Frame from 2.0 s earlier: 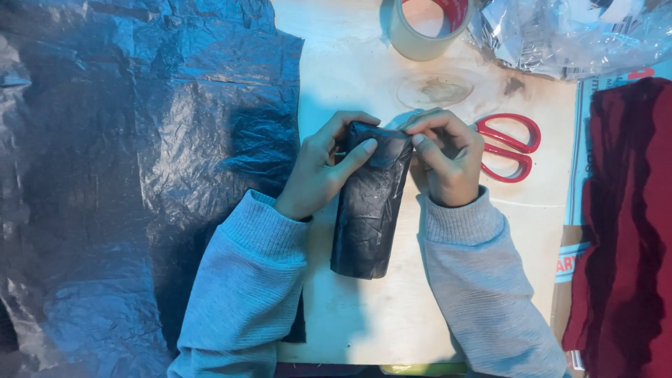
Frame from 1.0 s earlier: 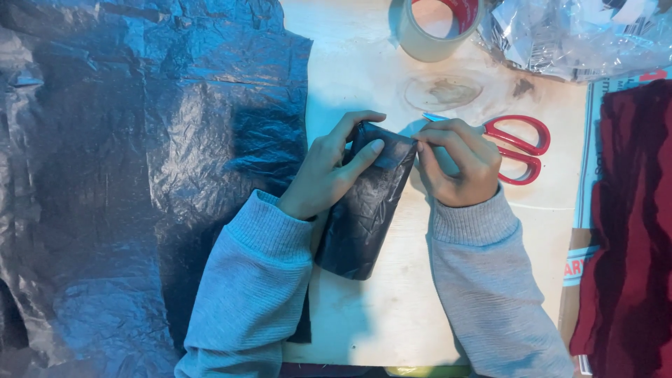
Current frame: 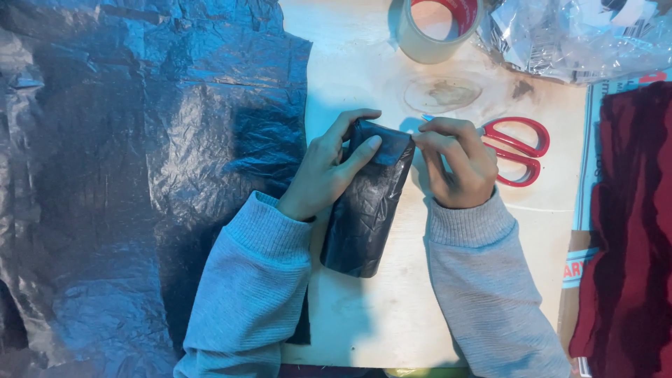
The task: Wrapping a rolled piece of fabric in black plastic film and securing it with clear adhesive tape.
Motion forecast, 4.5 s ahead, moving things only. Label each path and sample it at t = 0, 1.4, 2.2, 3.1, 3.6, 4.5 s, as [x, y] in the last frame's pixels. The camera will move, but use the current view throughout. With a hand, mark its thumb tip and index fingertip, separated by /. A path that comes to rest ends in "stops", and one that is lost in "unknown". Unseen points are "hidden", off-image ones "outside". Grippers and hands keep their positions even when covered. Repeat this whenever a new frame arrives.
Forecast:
black plastic-wrapped package: [366, 200] [357, 146] [351, 132] [352, 131] [345, 122] [342, 126]
left hand: [375, 141]/[380, 114] [315, 103]/[308, 79] [297, 102]/[289, 81] [299, 98]/[283, 73] [283, 99]/[269, 78] [279, 94]/[264, 74]
right hand: [423, 134]/[417, 138] [367, 201]/[393, 116] [372, 198]/[394, 113] [376, 193]/[399, 117] [378, 187]/[412, 108] [382, 184]/[388, 165]

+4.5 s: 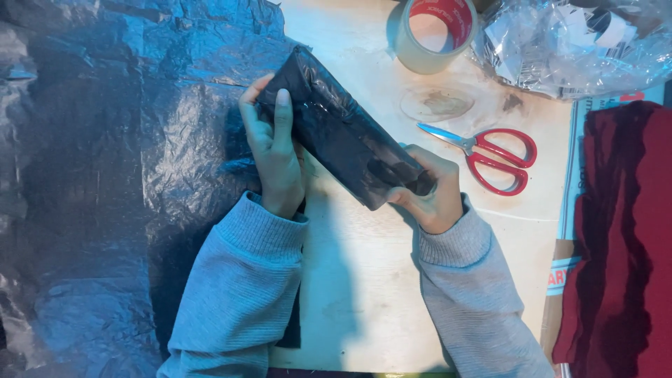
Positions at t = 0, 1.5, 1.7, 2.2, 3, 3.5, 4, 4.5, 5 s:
black plastic-wrapped package: [341, 129] [355, 141] [357, 142] [354, 139] [396, 217] [399, 219] [394, 220] [404, 230] [410, 259]
roll of clear tape: [435, 34] [435, 34] [435, 34] [435, 34] [435, 34] [435, 34] [430, 23] [407, 119] [403, 137]
left hand: [281, 95]/[266, 75] [291, 96]/[281, 77] [289, 97]/[281, 79] [283, 93]/[272, 76] [379, 147]/[382, 118] [362, 154]/[376, 156] [365, 159]/[375, 155] [367, 160]/[377, 146] [403, 179]/[416, 125]
right hand: [379, 187]/[385, 169] [386, 176]/[390, 191] [381, 177]/[386, 192] [393, 167]/[393, 189] [402, 149]/[413, 122] [404, 147]/[409, 128] [424, 73]/[427, 52] [399, 159]/[421, 142] [413, 168]/[454, 120]

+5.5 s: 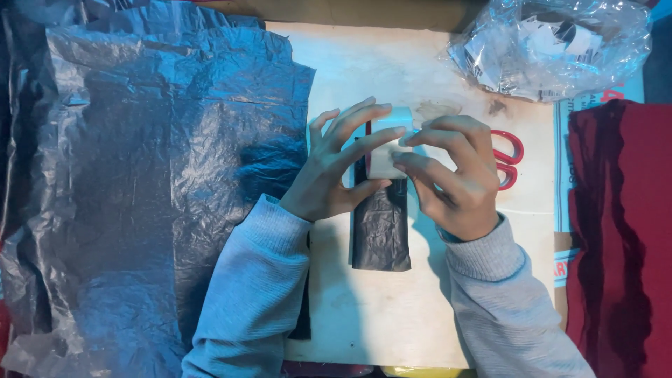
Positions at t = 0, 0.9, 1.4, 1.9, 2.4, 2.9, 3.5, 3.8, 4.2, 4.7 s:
roll of clear tape: [390, 142] [387, 161] [390, 177] [390, 182] stops
red-handled scissors: [502, 158] [502, 158] [502, 158] [502, 158] [468, 152] [498, 156] [430, 106] [434, 106] [488, 126] [466, 158]
left hand: [394, 179]/[400, 136] [393, 202]/[386, 136] [395, 211]/[395, 133] [396, 212]/[398, 140] [394, 213]/[396, 132] [394, 217]/[393, 127] [395, 217]/[394, 128] [397, 215]/[399, 137] stops
right hand: [398, 157]/[397, 159] [395, 121]/[401, 126] [396, 119]/[406, 101] [423, 126]/[418, 99] [489, 174]/[482, 136] [504, 193]/[490, 137] [401, 131]/[433, 91] [405, 128]/[437, 86] [470, 168]/[478, 98] [459, 196]/[452, 158]

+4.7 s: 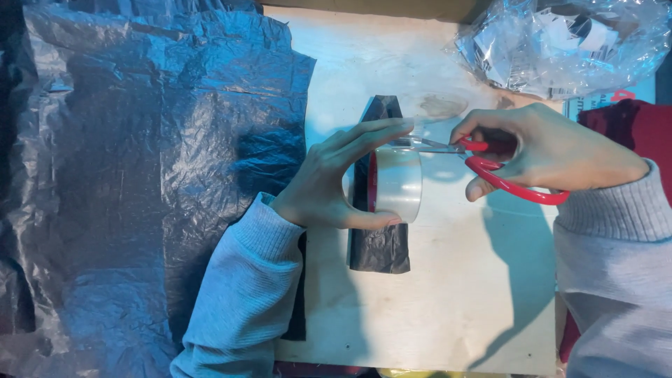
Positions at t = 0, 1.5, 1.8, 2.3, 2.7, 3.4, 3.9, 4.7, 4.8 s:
black plastic-wrapped package: [378, 233] [378, 233] [378, 233] [378, 233] [378, 233] [378, 233] [378, 233] [374, 189] [375, 189]
roll of clear tape: [396, 186] [392, 186] [391, 185] [390, 168] [460, 80] [466, 75] [448, 78] stops
red-handled scissors: [476, 159] [469, 154] [471, 142] [453, 156] [469, 162] stops
piece of clear tape: hidden [405, 120] [394, 96] [362, 71] [313, 65] [325, 59] [331, 71] stops
left hand: [399, 218]/[405, 130] [399, 221]/[399, 125] [398, 221]/[389, 104] [396, 202]/[360, 84] [357, 129]/[316, 71] [363, 117]/[333, 59] [356, 117]/[338, 72] stops
right hand: [465, 198]/[458, 158] [465, 195]/[450, 155] [466, 159]/[485, 119] [456, 158]/[455, 137] [469, 118]/[475, 115] [438, 126]/[427, 109] [443, 115]/[447, 103] [403, 119]/[402, 88] [399, 118]/[398, 89]

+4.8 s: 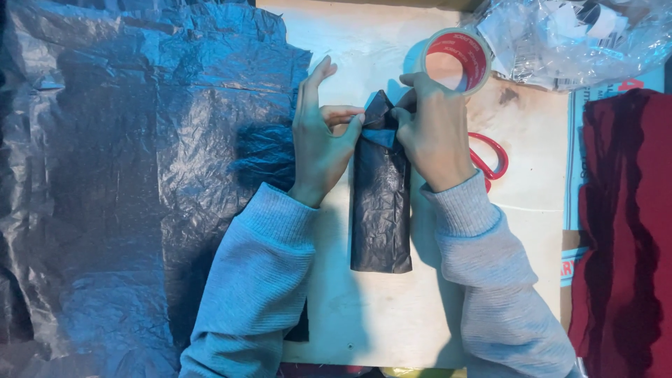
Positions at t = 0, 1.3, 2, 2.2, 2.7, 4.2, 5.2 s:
black plastic-wrapped package: [381, 189] [369, 188] stops
right hand: [402, 112]/[400, 82] [368, 142]/[373, 125] [368, 132]/[369, 103] [369, 131]/[367, 101] [374, 126]/[368, 103] [377, 126]/[370, 89] [375, 121]/[367, 88]

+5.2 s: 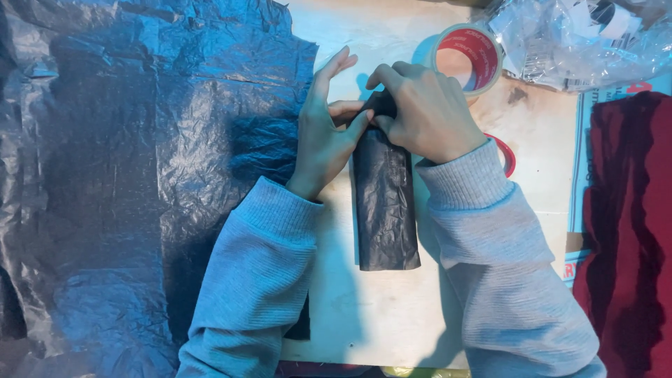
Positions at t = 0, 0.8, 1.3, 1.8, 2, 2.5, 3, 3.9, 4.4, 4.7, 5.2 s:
piece of clear tape: [348, 51] [361, 50] [381, 58] [380, 61] [389, 67] [380, 63] [372, 54] [376, 80] stops
left hand: [373, 108]/[346, 51] [389, 125]/[359, 52] [390, 133]/[379, 60] [376, 135]/[384, 65] [374, 147]/[390, 70] [391, 136]/[382, 64] [396, 129]/[375, 51] [395, 122]/[381, 70] [392, 126]/[382, 72] [390, 131]/[382, 71] [392, 135]/[383, 70]
right hand: [383, 117]/[375, 83] [394, 117]/[391, 107] [393, 133]/[389, 124] [395, 139]/[389, 131] [405, 150]/[391, 136] [426, 128]/[414, 112] [416, 126]/[424, 113] [423, 138]/[422, 120] [412, 138]/[425, 110] [428, 129]/[423, 116] [408, 144]/[423, 111]

